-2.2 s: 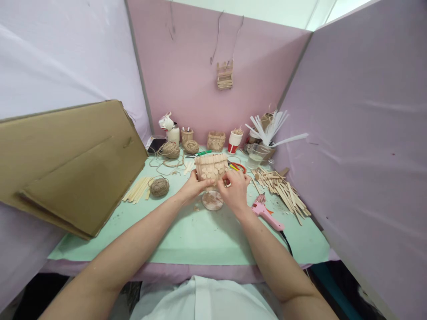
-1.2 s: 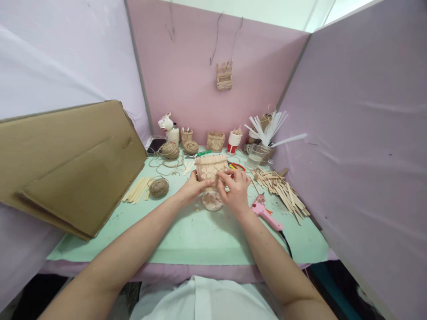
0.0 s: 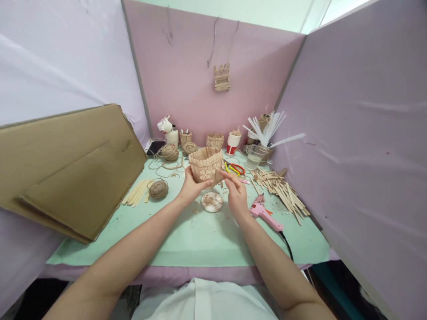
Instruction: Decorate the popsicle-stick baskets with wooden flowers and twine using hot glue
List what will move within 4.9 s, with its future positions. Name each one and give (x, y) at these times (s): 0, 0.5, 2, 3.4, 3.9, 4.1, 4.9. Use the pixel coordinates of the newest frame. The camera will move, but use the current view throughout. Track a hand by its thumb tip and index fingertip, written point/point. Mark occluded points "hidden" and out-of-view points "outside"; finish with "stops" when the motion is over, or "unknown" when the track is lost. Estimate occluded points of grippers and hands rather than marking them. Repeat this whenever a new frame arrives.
short piece of jute twine: (219, 174) (216, 176) (213, 182) stops
left hand: (213, 180)/(198, 165) (212, 181)/(199, 168) (205, 184)/(199, 166) (209, 185)/(210, 189) (208, 188)/(212, 185) stops
right hand: (226, 178)/(220, 171) (222, 179)/(215, 173) (215, 185)/(211, 186) (216, 187)/(214, 188) (214, 186)/(209, 184) stops

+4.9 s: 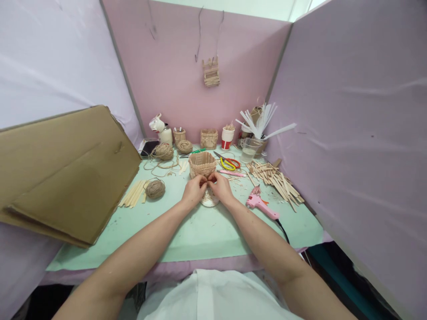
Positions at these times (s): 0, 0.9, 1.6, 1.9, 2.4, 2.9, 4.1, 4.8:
short piece of jute twine: (207, 180) (207, 180) (207, 180) (208, 179) (207, 180) (205, 180) (208, 173) (207, 172)
left hand: (205, 183)/(208, 182) (204, 183)/(208, 183) (204, 181)/(205, 183) (203, 181)/(203, 183) (204, 181)/(203, 184) (205, 182)/(205, 185) (203, 174)/(191, 162) (209, 174)/(198, 164)
right hand: (210, 182)/(208, 181) (210, 181)/(210, 178) (211, 181)/(209, 181) (213, 179)/(214, 178) (210, 180)/(211, 184) (206, 179)/(207, 184) (209, 173)/(208, 177) (211, 172)/(215, 174)

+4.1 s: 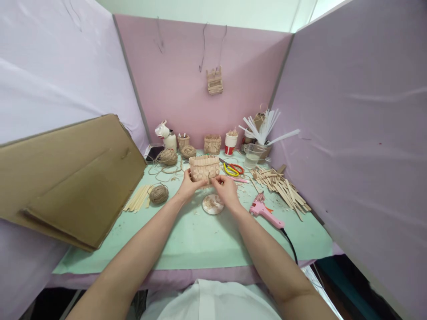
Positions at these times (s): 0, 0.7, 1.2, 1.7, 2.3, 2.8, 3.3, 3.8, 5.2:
short piece of jute twine: (211, 179) (210, 178) (210, 173) (204, 173) (207, 175) (209, 178) stops
left hand: (207, 180)/(195, 168) (212, 180)/(202, 169) (207, 178)/(205, 165) (206, 178)/(202, 163) (202, 174)/(199, 167) (206, 177)/(201, 171) (205, 177)/(201, 172) (209, 181)/(209, 173) (210, 183)/(206, 171)
right hand: (212, 179)/(212, 183) (214, 178)/(218, 180) (216, 181)/(211, 173) (210, 185)/(207, 174) (212, 182)/(208, 178) (212, 182)/(211, 182) stops

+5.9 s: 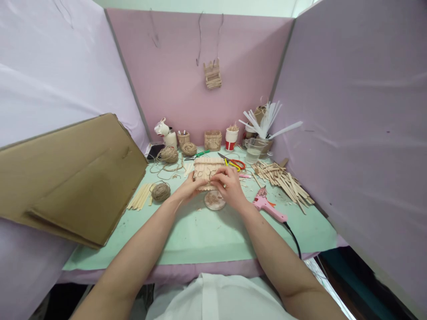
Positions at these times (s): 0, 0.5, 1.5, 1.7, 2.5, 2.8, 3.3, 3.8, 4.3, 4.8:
popsicle-stick basket with twine loops: (209, 172) (200, 165) (196, 164) (198, 164) (203, 167) stops
pink hot glue gun: (266, 205) (266, 205) (262, 202) (263, 187) (236, 190) (235, 190) (234, 192) (235, 192) (234, 192) (244, 200)
short piece of jute twine: (211, 176) (205, 168) (201, 165) (202, 165) (207, 171) stops
left hand: (209, 179)/(204, 170) (201, 172)/(197, 165) (197, 169)/(196, 162) (198, 170)/(198, 163) unknown
right hand: (214, 179)/(212, 179) (256, 194)/(257, 191) (264, 205)/(270, 208) (265, 194)/(263, 191) (241, 193)/(228, 197) (241, 194)/(228, 199) (237, 195)/(227, 200) (236, 194)/(231, 206) (234, 196)/(230, 207) (247, 205)/(248, 205)

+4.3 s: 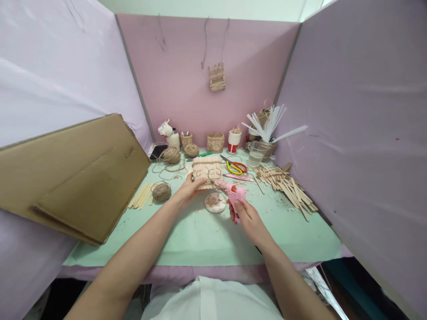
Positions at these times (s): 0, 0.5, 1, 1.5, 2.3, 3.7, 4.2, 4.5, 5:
pink hot glue gun: (234, 195) (244, 203) (254, 209) (264, 217) (264, 217) (258, 212) (254, 204) (240, 196) (232, 197)
right hand: (235, 199)/(231, 210) (247, 208)/(249, 209) (245, 197)/(238, 187) (221, 195)/(215, 185) (229, 191)/(228, 190) (268, 223)/(270, 217) (256, 207)/(259, 209) (242, 202)/(233, 199) (234, 205)/(227, 200)

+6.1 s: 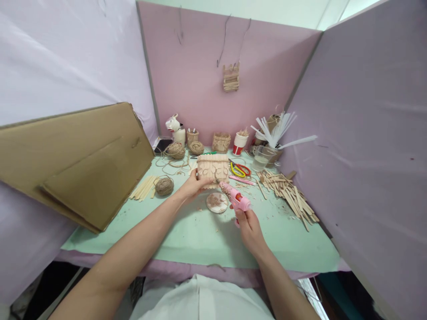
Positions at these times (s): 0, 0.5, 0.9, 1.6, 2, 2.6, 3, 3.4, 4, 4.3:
popsicle-stick basket with twine loops: (213, 171) (213, 171) (211, 169) (213, 171) (219, 176) stops
pink hot glue gun: (238, 199) (238, 199) (238, 201) (255, 210) (264, 217) stops
short piece of jute twine: (218, 176) (218, 176) (218, 176) (217, 174) (223, 181) stops
left hand: (216, 178)/(206, 168) (215, 178)/(206, 168) (216, 180)/(202, 163) (214, 178)/(206, 168) (219, 184)/(211, 172) stops
right hand: (238, 207)/(230, 203) (238, 208)/(230, 205) (237, 209)/(231, 207) (255, 206)/(259, 200) (225, 186)/(223, 186) (226, 187)/(225, 190) (229, 188)/(226, 187) (229, 188)/(225, 187) (228, 187)/(226, 186) (226, 186)/(225, 183)

